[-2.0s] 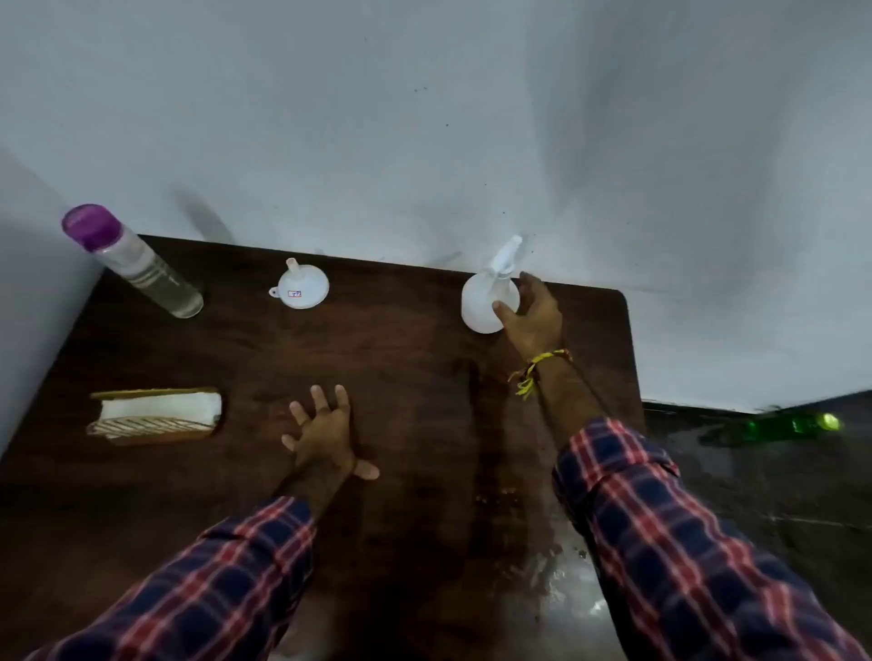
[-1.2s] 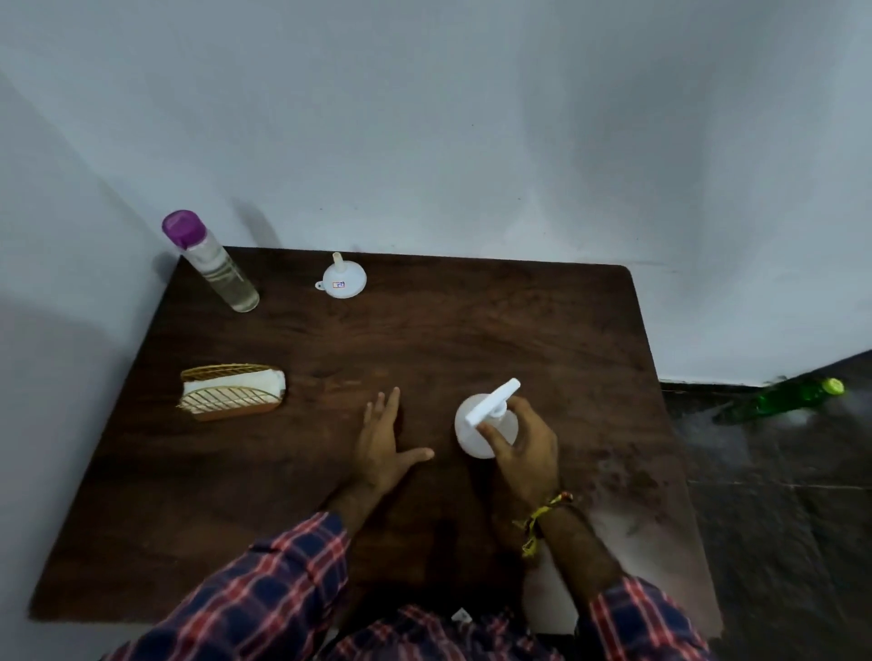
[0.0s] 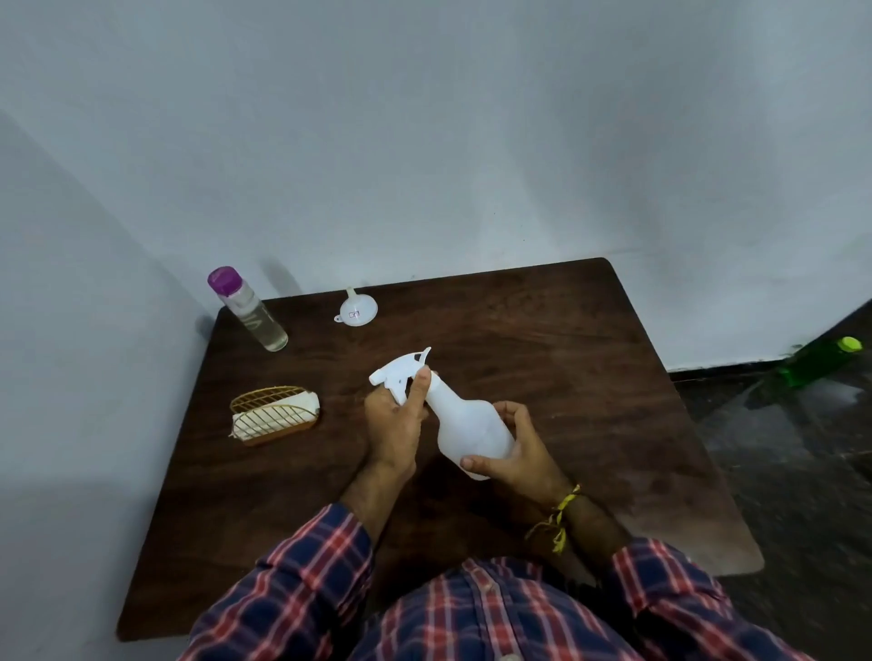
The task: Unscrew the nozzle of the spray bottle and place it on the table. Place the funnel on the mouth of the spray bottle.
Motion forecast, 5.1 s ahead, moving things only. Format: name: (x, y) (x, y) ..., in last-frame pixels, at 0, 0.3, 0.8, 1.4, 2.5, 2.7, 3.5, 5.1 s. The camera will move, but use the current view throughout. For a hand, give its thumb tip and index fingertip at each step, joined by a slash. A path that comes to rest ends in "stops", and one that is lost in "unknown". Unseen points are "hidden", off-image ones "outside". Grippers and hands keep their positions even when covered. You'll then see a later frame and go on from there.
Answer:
white translucent spray bottle body: (470, 429) (467, 433) (462, 447) (470, 452) (508, 437) (508, 434) (482, 427) (488, 426)
white trigger spray nozzle with tube: (402, 371) (381, 385) (379, 386) (400, 379) (333, 293) (355, 289) (317, 445) (327, 449)
left hand: (427, 373)/(428, 376) (407, 381)/(409, 379) (402, 384)/(400, 377) (424, 379)/(424, 376) (359, 289)/(351, 290) (377, 290)/(364, 293) (325, 451)/(310, 454) (297, 452)/(249, 475)
right hand: (461, 460)/(489, 407) (458, 465)/(483, 405) (460, 455)/(465, 416) (456, 464)/(464, 405) (502, 467)/(512, 408) (496, 471)/(514, 406) (465, 464)/(502, 402) (366, 410)/(381, 397)

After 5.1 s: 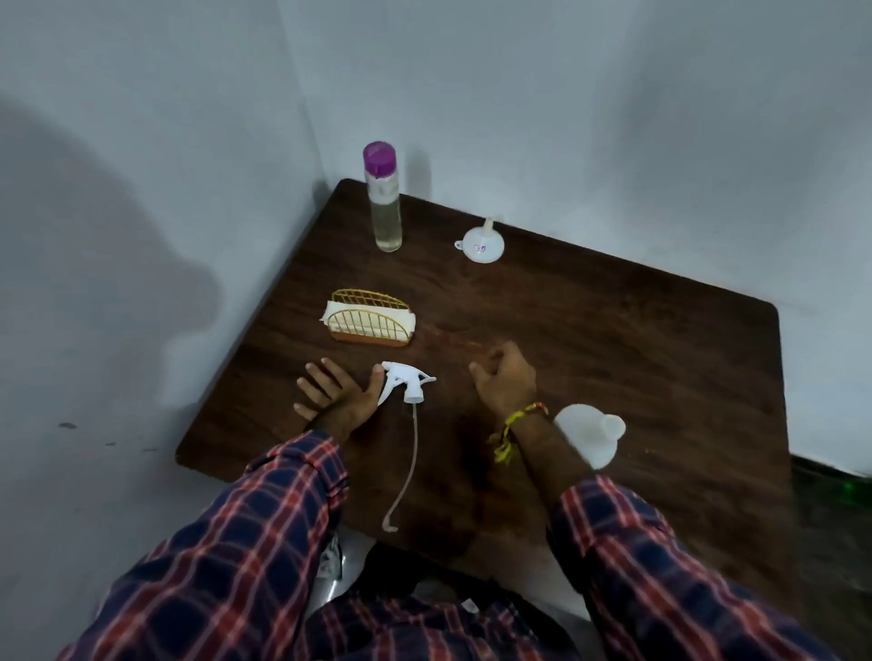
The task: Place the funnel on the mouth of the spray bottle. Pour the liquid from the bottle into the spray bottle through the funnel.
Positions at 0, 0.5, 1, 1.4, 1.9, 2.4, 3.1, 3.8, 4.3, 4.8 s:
white translucent spray bottle body: (589, 435) (589, 435) (589, 435) (589, 435) (589, 435) (592, 446) (591, 456) (587, 450) stops
white plastic funnel: (482, 243) (476, 250) (469, 258) (472, 337) (625, 385) (690, 417) (622, 415) (643, 423) stops
left hand: (381, 369)/(325, 366) (387, 367)/(327, 363) (389, 370)/(325, 360) (387, 370)/(329, 359) (553, 452)/(537, 395) (603, 456)/(592, 412) (603, 451)/(587, 414) (515, 392)/(503, 361) (380, 372)/(330, 350) (396, 385)/(334, 344)

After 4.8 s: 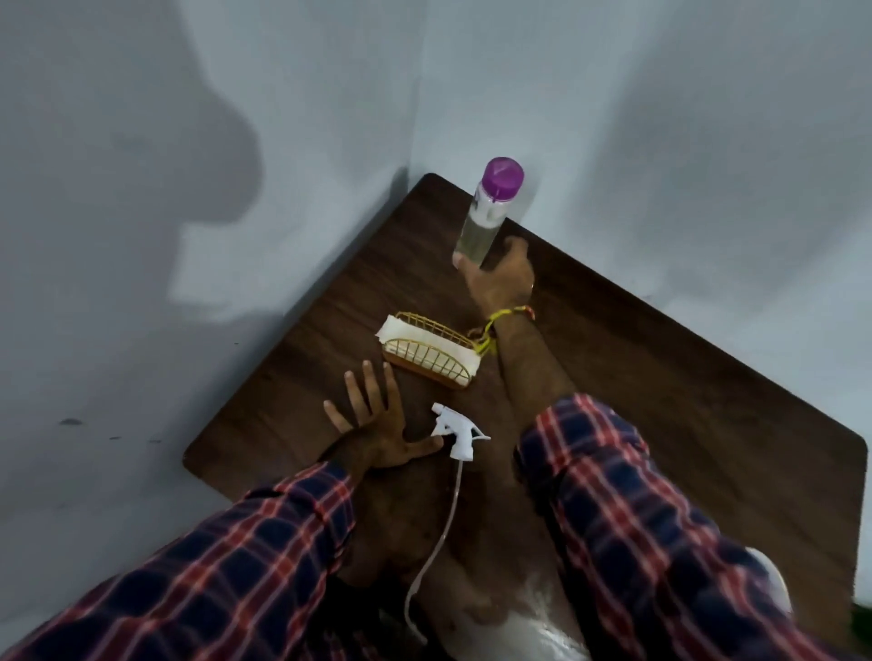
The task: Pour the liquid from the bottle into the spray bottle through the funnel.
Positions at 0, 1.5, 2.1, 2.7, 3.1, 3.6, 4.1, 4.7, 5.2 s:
tall clear bottle: (481, 228) (550, 595) (574, 572) (570, 579) (562, 583) (565, 578) (570, 574) (580, 575) (635, 651)
purple bottle cap: (501, 177) (632, 586) outside outside outside (664, 656) (667, 659) (709, 635) (555, 516)
left hand: (446, 439)/(383, 368) (653, 641)/(655, 563) (678, 659)/(664, 583) outside/(672, 597) outside/(690, 605) outside/(661, 584) (584, 649)/(711, 618) outside/(710, 587) (573, 538)/(560, 497)
right hand: (454, 255)/(503, 244) (550, 592)/(582, 525) (562, 597)/(590, 550) (556, 601)/(585, 554) (550, 613)/(580, 558) (561, 609)/(587, 551) (567, 608)/(589, 549) (570, 611)/(601, 558) outside/(648, 631)

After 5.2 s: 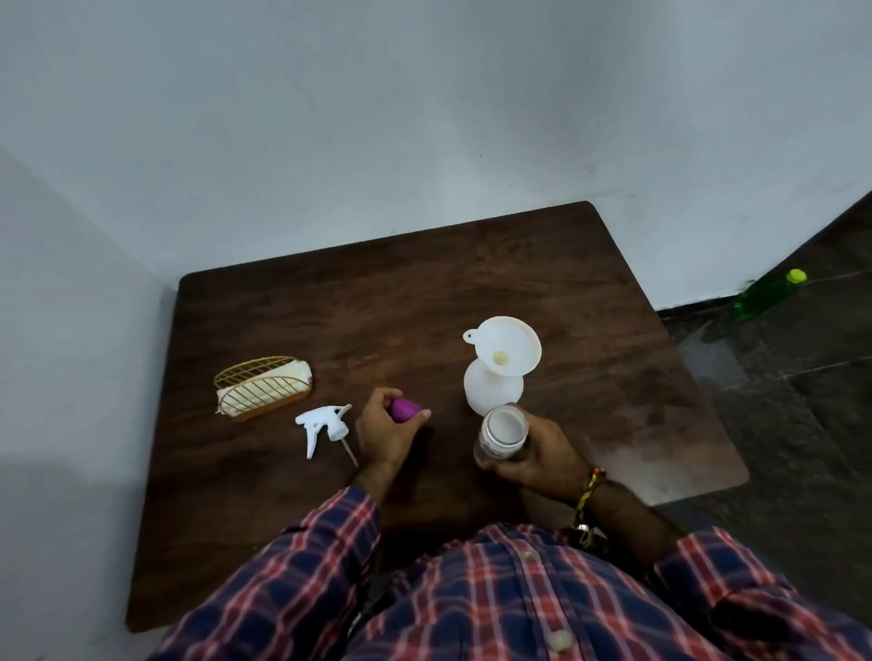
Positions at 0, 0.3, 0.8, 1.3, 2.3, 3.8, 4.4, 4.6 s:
tall clear bottle: (500, 438) (507, 436) (582, 400) (580, 352) (600, 340) stops
left hand: (430, 411)/(404, 396) (436, 432)/(409, 405) (537, 380)/(491, 298) (540, 370)/(495, 311) stops
right hand: (489, 460)/(488, 418) (490, 461)/(497, 409) (555, 423)/(573, 383) (572, 376)/(583, 331) (599, 369)/(587, 318) (605, 361)/(587, 312) stops

